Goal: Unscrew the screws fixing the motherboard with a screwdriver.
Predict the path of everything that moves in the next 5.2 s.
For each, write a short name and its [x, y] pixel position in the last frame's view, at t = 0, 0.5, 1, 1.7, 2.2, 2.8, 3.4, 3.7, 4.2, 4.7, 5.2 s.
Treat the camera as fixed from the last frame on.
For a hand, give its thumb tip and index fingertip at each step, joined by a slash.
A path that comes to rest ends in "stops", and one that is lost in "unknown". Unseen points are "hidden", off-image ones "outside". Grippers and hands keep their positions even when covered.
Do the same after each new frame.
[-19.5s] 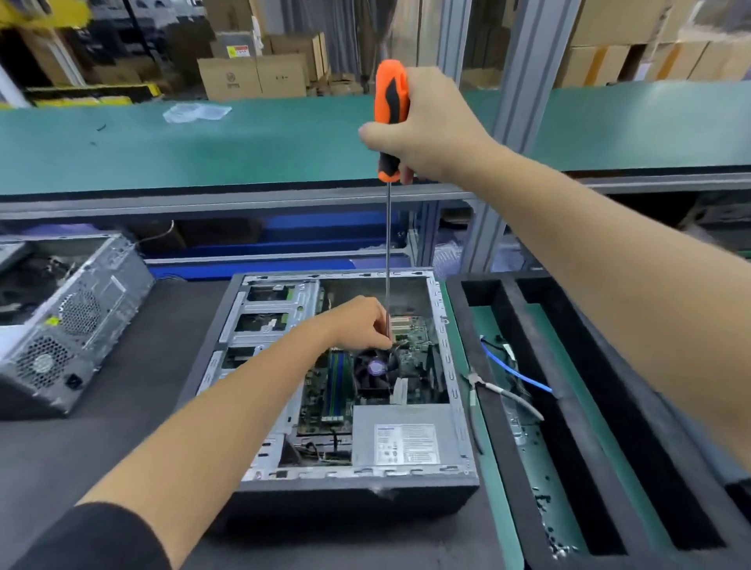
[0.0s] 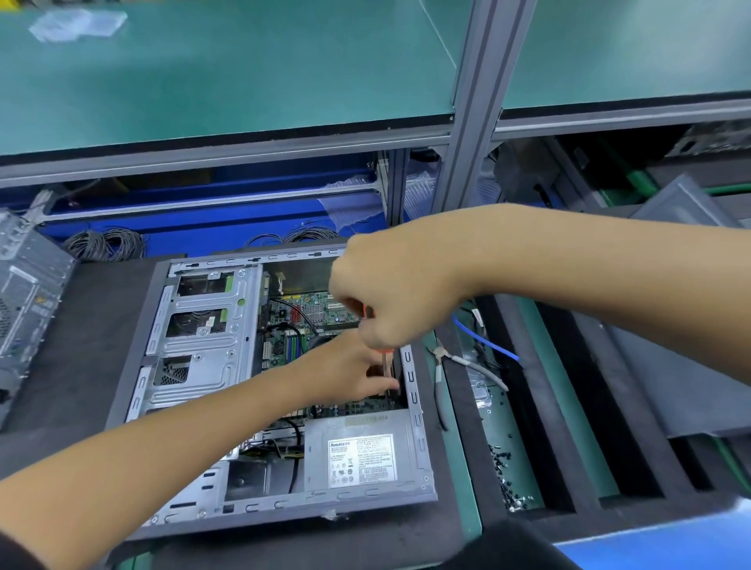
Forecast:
orange and black screwdriver: [383, 348] [380, 347] [379, 343] [400, 343] [392, 348] [392, 349] [400, 346] [393, 347] [392, 347] [384, 343] [391, 340]
left hand: [401, 375]/[375, 374] [402, 385]/[373, 387] [380, 366]/[397, 383] [410, 366]/[410, 375] [413, 378]/[377, 383] [385, 367]/[405, 371] [390, 363]/[398, 373] [405, 369]/[393, 386] [411, 372]/[380, 383] [395, 360]/[409, 362] [400, 364]/[387, 368]

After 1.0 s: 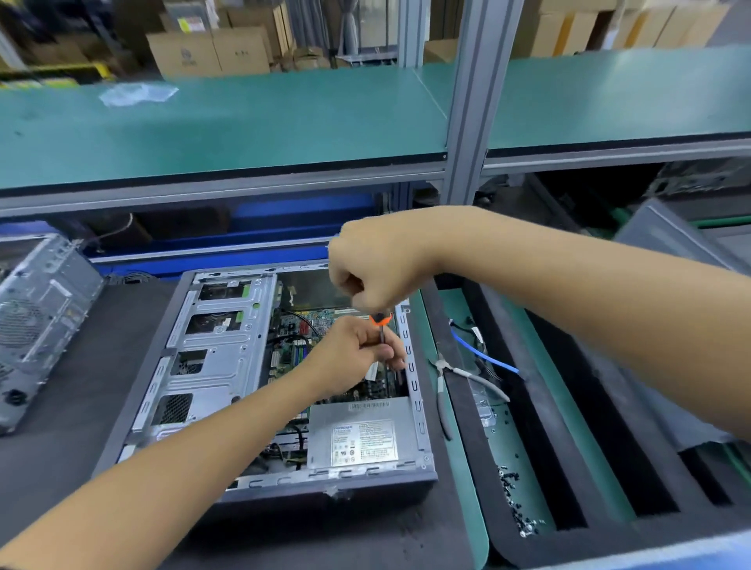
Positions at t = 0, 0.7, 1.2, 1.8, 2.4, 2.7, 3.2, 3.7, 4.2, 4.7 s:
orange and black screwdriver: [380, 319] [399, 316] [392, 319] [392, 322] [400, 319] [393, 318] [392, 317] [385, 316] [391, 314] [393, 318]
left hand: [382, 352]/[397, 362] [409, 350]/[410, 357] [412, 359]/[380, 365] [387, 349]/[405, 352] [392, 347]/[399, 356] [405, 348]/[394, 364] [410, 350]/[382, 360] [395, 341]/[408, 342] [401, 346]/[389, 353] [408, 353]/[378, 356]
right hand: [364, 290]/[374, 285] [381, 295]/[408, 282] [344, 283]/[391, 280] [392, 317]/[387, 304] [364, 281]/[410, 281] [385, 310]/[388, 297] [341, 280]/[399, 279] [388, 296]/[369, 302] [359, 285]/[393, 282] [351, 298]/[378, 279]

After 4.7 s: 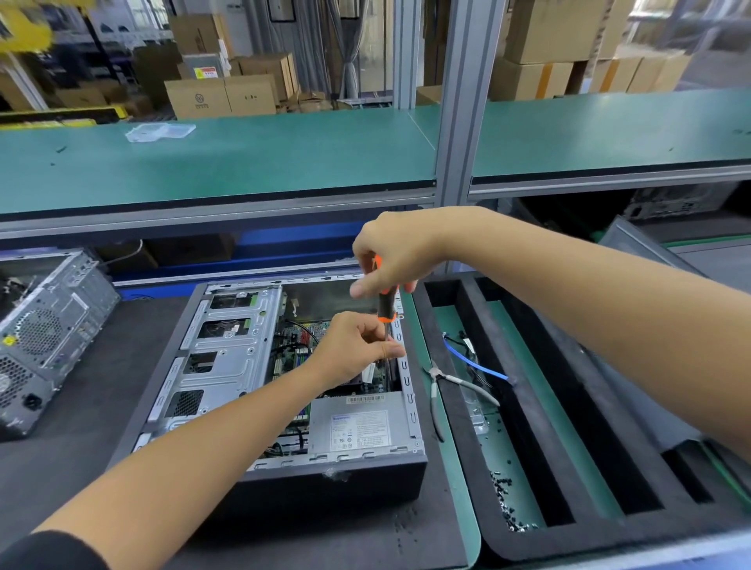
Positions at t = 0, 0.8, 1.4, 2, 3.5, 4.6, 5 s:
orange and black screwdriver: [386, 314] [380, 313] [382, 315] [381, 312] [375, 311] [375, 307] [372, 284]
left hand: [400, 348]/[373, 352] [389, 344]/[396, 350] [395, 349]/[373, 354] [389, 345]/[397, 346] [385, 352]/[388, 355] [394, 349]/[363, 353] [388, 343]/[372, 349]
right hand: [349, 291]/[372, 278] [337, 278]/[371, 274] [369, 295]/[362, 293] [383, 296]/[372, 296] [382, 276]/[367, 291] [346, 284]/[369, 267] [348, 246]/[367, 238]

